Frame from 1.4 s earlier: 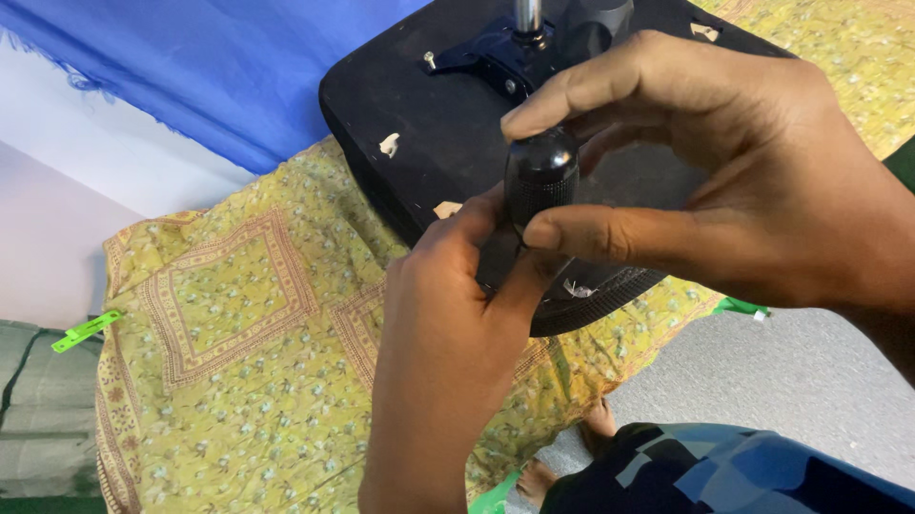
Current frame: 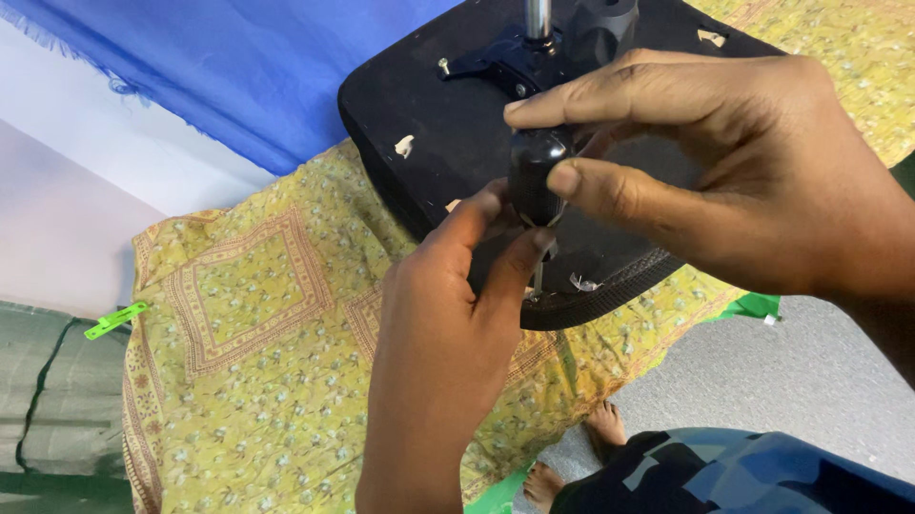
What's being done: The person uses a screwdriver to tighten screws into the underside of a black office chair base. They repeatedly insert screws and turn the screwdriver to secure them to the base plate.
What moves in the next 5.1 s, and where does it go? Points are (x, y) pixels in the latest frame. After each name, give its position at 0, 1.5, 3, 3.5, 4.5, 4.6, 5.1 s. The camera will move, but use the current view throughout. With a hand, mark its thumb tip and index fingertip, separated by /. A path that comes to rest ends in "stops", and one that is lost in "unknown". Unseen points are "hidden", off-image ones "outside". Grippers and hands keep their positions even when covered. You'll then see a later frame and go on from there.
black-handled screwdriver: (539, 183) (555, 187) (581, 186) (581, 203) (599, 197) (600, 198) (612, 187)
silver screw: (533, 293) hidden (558, 317) (566, 317) (561, 317) (565, 319) (572, 320)
left hand: (541, 232)/(532, 191) (574, 224)/(533, 172) (601, 240)/(568, 203) (610, 243)/(579, 199) (603, 246)/(578, 193) (610, 241)/(579, 182) (600, 239)/(581, 182)
right hand: (565, 186)/(529, 121) (570, 194)/(552, 147) (605, 198)/(559, 159) (605, 205)/(565, 167) (611, 202)/(588, 160) (612, 202)/(591, 155) (631, 176)/(602, 140)

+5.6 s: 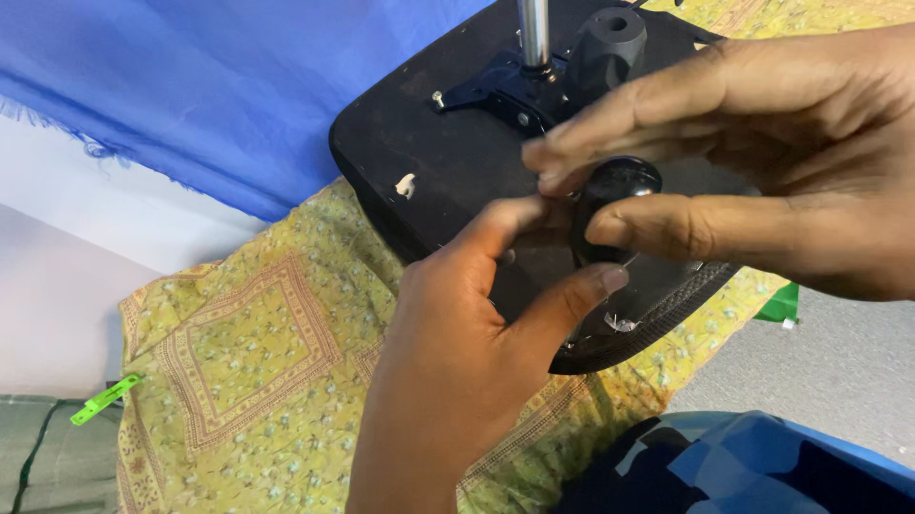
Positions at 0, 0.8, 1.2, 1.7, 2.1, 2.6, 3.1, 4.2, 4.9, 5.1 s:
black-handled screwdriver: (609, 221) (584, 233) (594, 220) (729, 149) (801, 193) (774, 120) (767, 109) (764, 91) (797, 67) (786, 70)
silver screw: hidden hidden hidden hidden (711, 113) (711, 113) (711, 113) (713, 120) (745, 87) (746, 85)
silver screw: (569, 344) hidden hidden (534, 319) stops
left hand: (617, 274)/(586, 218) (606, 280)/(564, 215) (608, 278)/(568, 211) (547, 251)/(511, 217) (532, 239)/(513, 221) (557, 167)/(537, 156) (480, 201)/(457, 190) (701, 112)/(694, 105) (745, 78)/(730, 77) (750, 72)/(732, 72)
right hand: (615, 213)/(578, 159) (605, 262)/(576, 192) (625, 234)/(587, 136) (759, 32)/(674, 43) (744, 72)/(710, 78) (727, 140)/(743, 126) (715, 129)/(728, 96) (727, 114)/(728, 106) (758, 101)/(743, 85) (749, 106)/(737, 89)

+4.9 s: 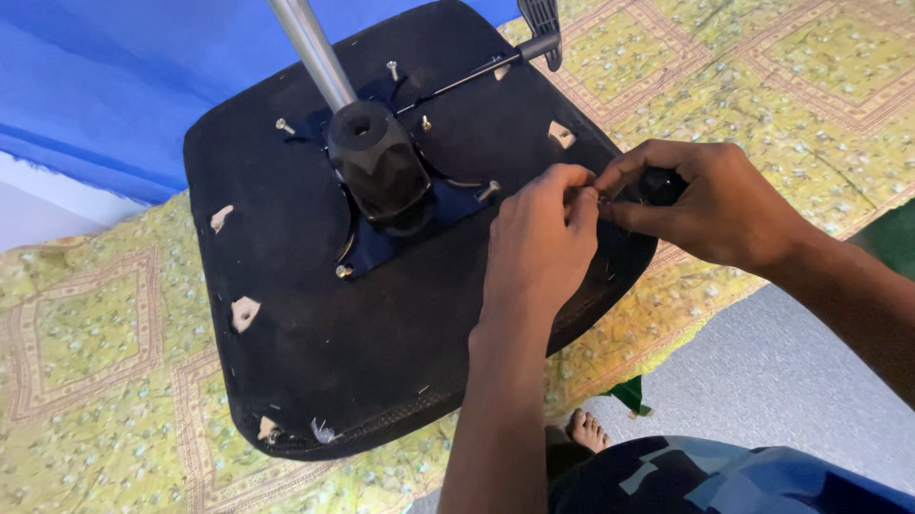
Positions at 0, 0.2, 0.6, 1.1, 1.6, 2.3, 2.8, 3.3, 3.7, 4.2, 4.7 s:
black-handled screwdriver: (659, 187) (658, 180) (661, 172) (660, 160) (654, 177) (640, 172) (711, 118) (696, 89) (698, 94) (702, 92) (691, 74)
silver screw: (600, 198) (601, 196) (602, 192) (604, 187) (609, 219) (604, 218) (602, 210) (605, 211) (605, 213) (624, 208) (619, 207)
left hand: (590, 196)/(585, 183) (596, 191)/(588, 178) (600, 187)/(593, 180) (597, 183)/(586, 181) (591, 199)/(586, 194) (598, 205)/(584, 198) (593, 212)/(592, 203) (596, 215)/(593, 207) (595, 213)/(594, 207) (593, 223)/(596, 210) (593, 227)/(589, 210)
right hand: (611, 218)/(605, 190) (611, 214)/(609, 186) (610, 208)/(606, 181) (616, 201)/(600, 175) (623, 223)/(601, 204) (612, 225)/(593, 210) (655, 45)/(683, 98) outside outside outside/(772, 23) outside/(729, 33)

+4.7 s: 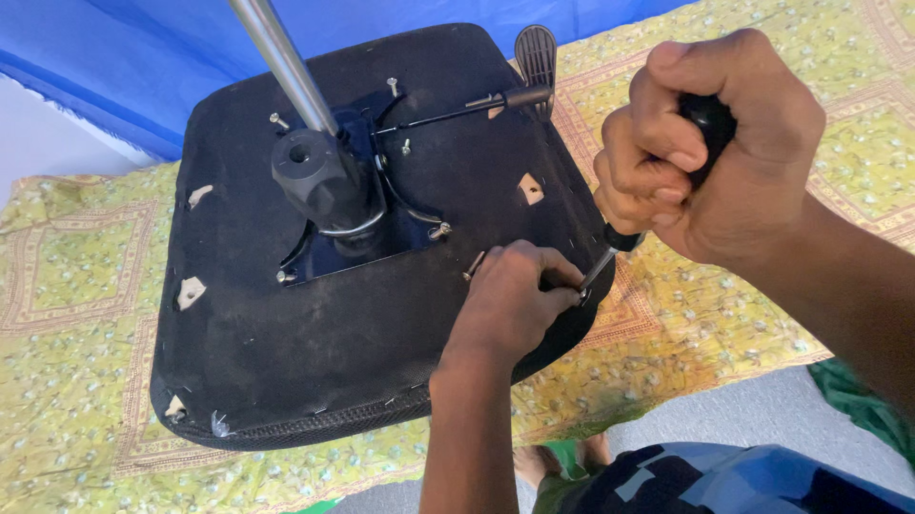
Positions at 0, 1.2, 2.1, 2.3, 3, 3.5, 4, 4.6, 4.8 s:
black-handled screwdriver: (658, 193) (658, 177) (654, 178) (643, 176) (643, 174) (625, 178) (649, 182) (635, 184) (637, 185)
left hand: (574, 302)/(577, 284) (577, 296)/(577, 286) (613, 268)/(610, 240) (619, 261)/(608, 234) (631, 240)/(634, 194) (621, 239)/(606, 202) (639, 256)/(611, 227) (634, 251)/(613, 212) (632, 255)/(611, 220)
right hand: (689, 56)/(705, 163) (719, 36)/(652, 171) (698, 50)/(641, 168) (731, 45)/(618, 130) (665, 133)/(586, 127) (643, 155)/(616, 102) (638, 179)/(618, 103) (656, 166)/(626, 107) (647, 181)/(625, 117)

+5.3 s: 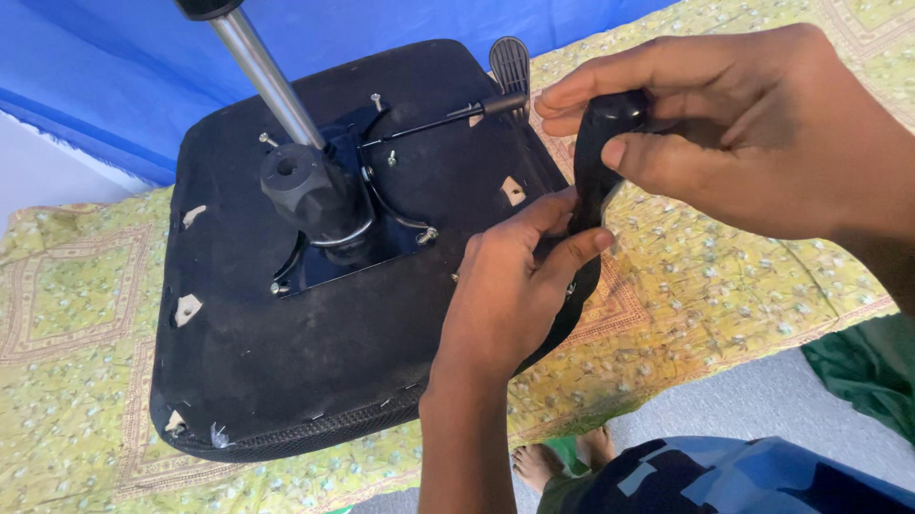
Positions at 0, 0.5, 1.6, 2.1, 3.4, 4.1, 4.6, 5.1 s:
left hand: (612, 237)/(583, 204) (615, 239)/(593, 211) (612, 247)/(588, 237) (617, 237)/(598, 226) (621, 241)/(601, 218) (613, 230)/(584, 207) (617, 237)/(587, 221) (615, 235)/(585, 208)
right hand: (616, 148)/(574, 99) (614, 163)/(575, 98) (622, 176)/(571, 126) (619, 182)/(577, 128) (628, 167)/(588, 91) (608, 160)/(576, 99) (603, 158)/(560, 88) (607, 158)/(575, 68)

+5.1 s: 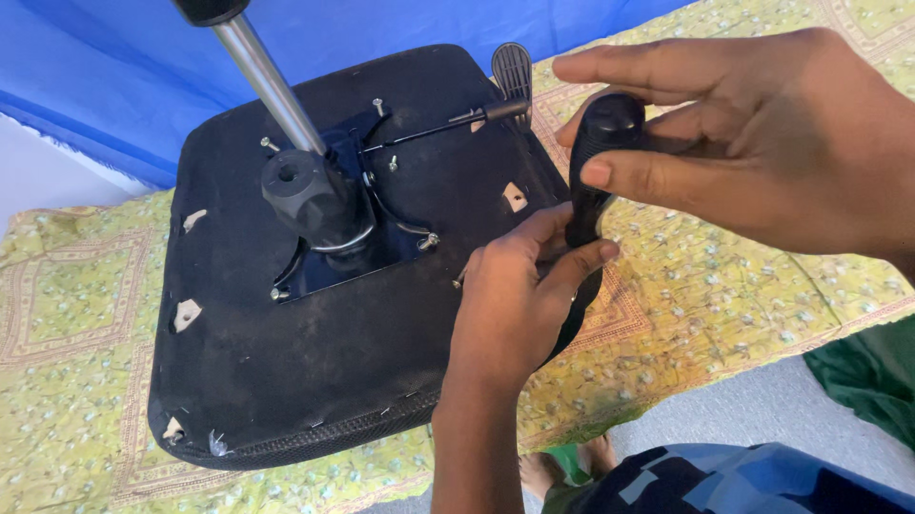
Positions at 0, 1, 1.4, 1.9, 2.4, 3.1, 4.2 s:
left hand: (616, 244)/(585, 217) (598, 236)/(572, 193) (602, 246)/(565, 210) (606, 245)/(561, 208) (603, 251)/(566, 210) (587, 259)/(562, 213) (584, 256)/(569, 232)
right hand: (606, 169)/(574, 80) (599, 168)/(579, 100) (586, 175)/(566, 114) (585, 170)/(562, 118) (595, 167)/(564, 111) (588, 173)/(562, 118) (575, 187)/(556, 105)

